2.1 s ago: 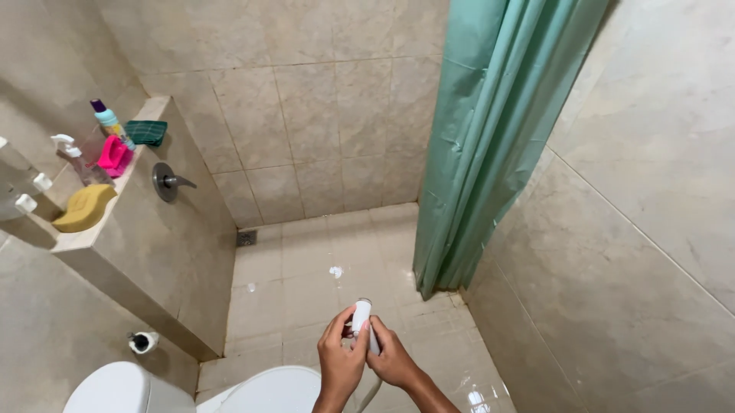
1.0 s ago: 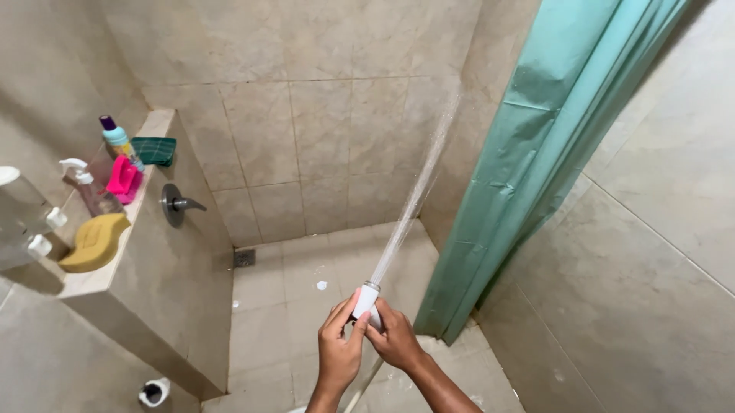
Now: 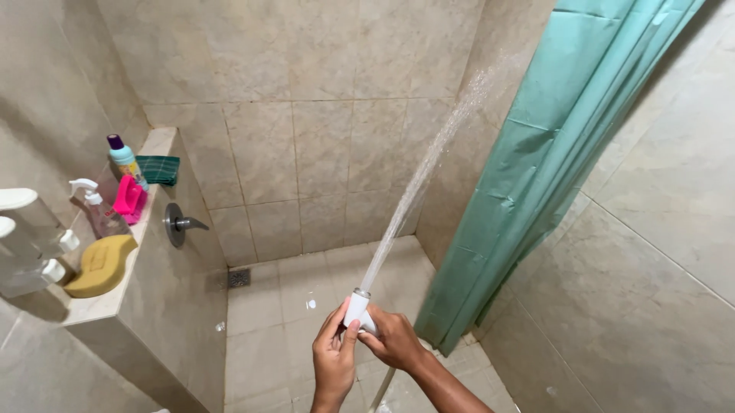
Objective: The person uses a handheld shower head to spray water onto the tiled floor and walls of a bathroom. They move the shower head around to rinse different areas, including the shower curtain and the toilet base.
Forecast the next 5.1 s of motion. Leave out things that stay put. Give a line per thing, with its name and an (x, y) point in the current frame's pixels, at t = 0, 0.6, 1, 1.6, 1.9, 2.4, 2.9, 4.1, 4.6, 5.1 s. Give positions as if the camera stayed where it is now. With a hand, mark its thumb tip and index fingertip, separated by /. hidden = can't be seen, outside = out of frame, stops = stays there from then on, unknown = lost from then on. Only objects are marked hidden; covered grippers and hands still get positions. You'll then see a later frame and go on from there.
white handheld sprayer with hose: (359, 312) (326, 315) (306, 314) (254, 323) (234, 338) (235, 344) (276, 326) (300, 337) (285, 338) (241, 338)
left hand: (356, 323)/(349, 298) (324, 326)/(312, 303) (305, 325)/(290, 304) (256, 336)/(235, 321) (240, 349)/(214, 338) (241, 354)/(213, 345) (276, 333)/(258, 317) (305, 342)/(299, 333) (288, 346)/(286, 335) (240, 352)/(241, 339)
right hand: (359, 332)/(359, 306) (330, 335)/(326, 308) (314, 333)/(304, 306) (268, 340)/(250, 316) (250, 354)/(226, 331) (248, 360)/(222, 338) (285, 353)/(267, 327) (315, 348)/(304, 333) (303, 350)/(295, 334) (263, 354)/(254, 339)

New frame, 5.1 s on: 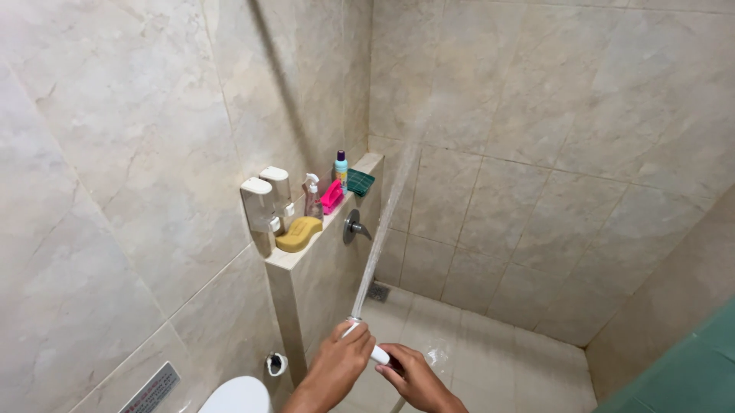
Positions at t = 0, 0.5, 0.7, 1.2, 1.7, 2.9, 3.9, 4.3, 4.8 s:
white handheld sprayer with hose: (367, 344) (349, 338) (354, 338) (377, 330) (398, 325) (459, 346) (400, 336) (372, 334) (335, 336)
left hand: (362, 355)/(367, 345) (343, 350)/(352, 331) (345, 350)/(357, 331) (371, 342)/(381, 328) (390, 339)/(402, 323) (452, 352)/(462, 347) (391, 347)/(402, 333) (361, 346)/(376, 328) (322, 349)/(338, 327)
right hand: (377, 369)/(376, 353) (364, 358)/(360, 342) (368, 358)/(364, 340) (388, 355)/(386, 338) (406, 354)/(409, 335) (457, 378)/(465, 362) (408, 364)/(410, 343) (384, 358)/(390, 339) (352, 355)/(358, 337)

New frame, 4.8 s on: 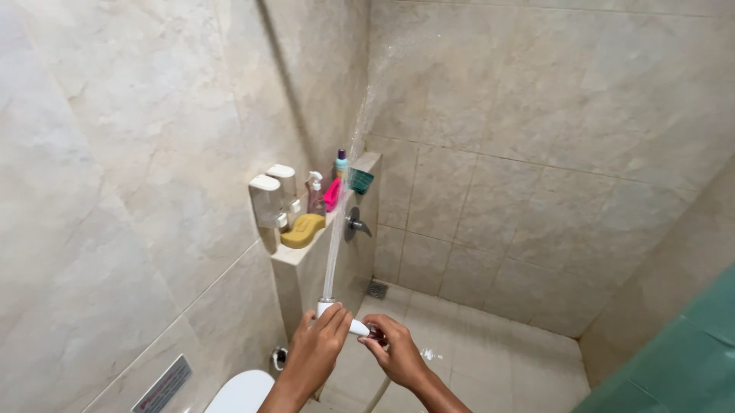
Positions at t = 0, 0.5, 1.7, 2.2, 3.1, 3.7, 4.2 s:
white handheld sprayer with hose: (343, 322) (319, 321) (408, 344) (405, 386) (360, 382) (345, 392) (353, 396)
left hand: (331, 335)/(347, 313) (308, 339)/(321, 314) (399, 351)/(412, 347) (399, 398)/(403, 391) (363, 397)/(363, 383) (349, 409)/(349, 397) (359, 412)/(358, 401)
right hand: (360, 340)/(365, 323) (337, 338)/(339, 320) (416, 368)/(418, 355) (416, 409)/(413, 399) (376, 398)/(368, 388) (363, 407)/(356, 402) (370, 410)/(363, 405)

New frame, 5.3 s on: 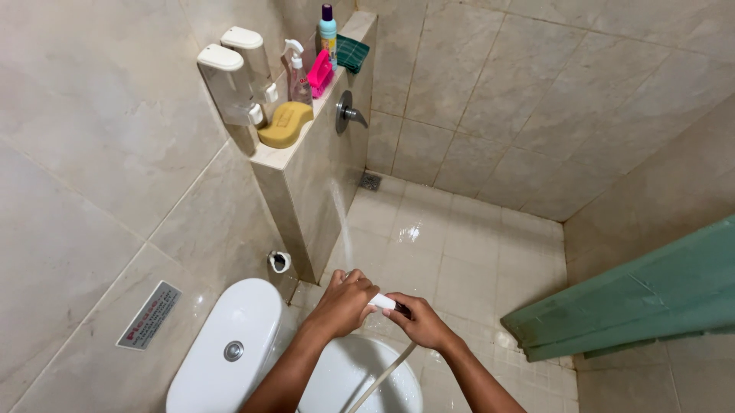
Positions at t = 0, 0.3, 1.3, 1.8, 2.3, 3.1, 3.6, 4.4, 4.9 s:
white handheld sprayer with hose: (372, 296) (373, 288) (383, 266) (382, 271) (379, 294) (334, 305) (341, 312) (336, 310) (343, 317)
left hand: (375, 312)/(375, 299) (376, 303)/(378, 288) (376, 279)/(390, 264) (373, 285)/(389, 271) (383, 313)/(386, 295) (342, 319)/(339, 303) (350, 324)/(346, 312) (342, 322)/(341, 305) (350, 328)/(348, 319)
right hand: (384, 311)/(382, 307) (385, 304)/(384, 294) (393, 284)/(398, 269) (393, 290)/(396, 276) (392, 312)/(393, 299) (351, 317)/(348, 307) (358, 323)/(356, 317) (352, 321)/(351, 313) (359, 328)/(358, 322)

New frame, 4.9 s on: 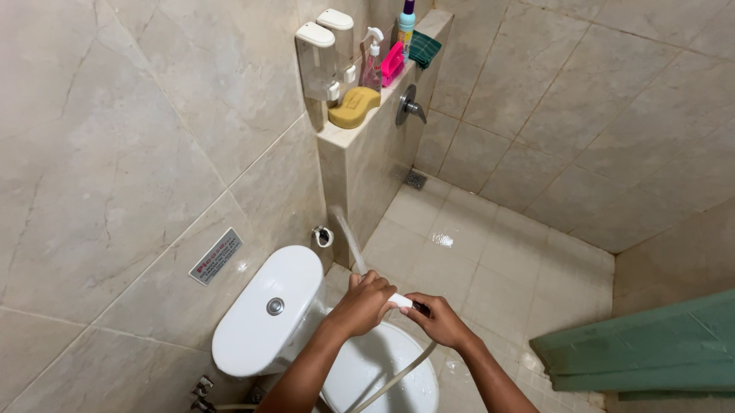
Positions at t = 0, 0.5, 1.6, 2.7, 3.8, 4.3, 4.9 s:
white handheld sprayer with hose: (388, 296) (393, 298) (408, 281) (477, 293) (554, 336) (520, 328) (477, 307)
left hand: (395, 307)/(393, 298) (400, 310)/(398, 302) (409, 297)/(418, 282) (471, 306)/(485, 303) (543, 344)/(555, 351) (511, 331)/(526, 336) (466, 317)/(487, 315)
right hand: (402, 309)/(400, 304) (407, 312)/(406, 310) (419, 299)/(422, 289) (481, 317)/(490, 313) (540, 359)/(549, 362) (515, 350)/(522, 349) (478, 330)/(486, 324)

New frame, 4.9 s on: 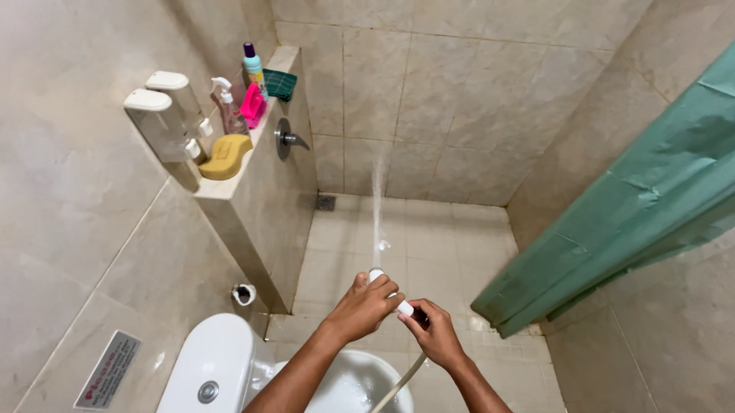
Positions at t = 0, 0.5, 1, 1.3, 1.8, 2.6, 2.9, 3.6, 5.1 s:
white handheld sprayer with hose: (392, 297) (389, 299) (383, 303) (375, 306) (358, 302) (342, 295) (343, 295) (352, 304) (348, 300)
left hand: (385, 310)/(401, 300) (392, 319)/(399, 299) (386, 321)/(386, 307) (379, 318)/(379, 309) (365, 315)/(365, 302) (347, 308)/(350, 295) (346, 309)/(351, 295) (366, 323)/(352, 287) (348, 299)/(339, 299)
right hand: (400, 317)/(406, 309) (400, 316)/(405, 311) (393, 320)/(400, 315) (385, 323)/(392, 318) (370, 317)/(377, 311) (355, 311)/(362, 304) (355, 311)/(362, 302) (365, 321)/(365, 311) (349, 318)/(349, 316)

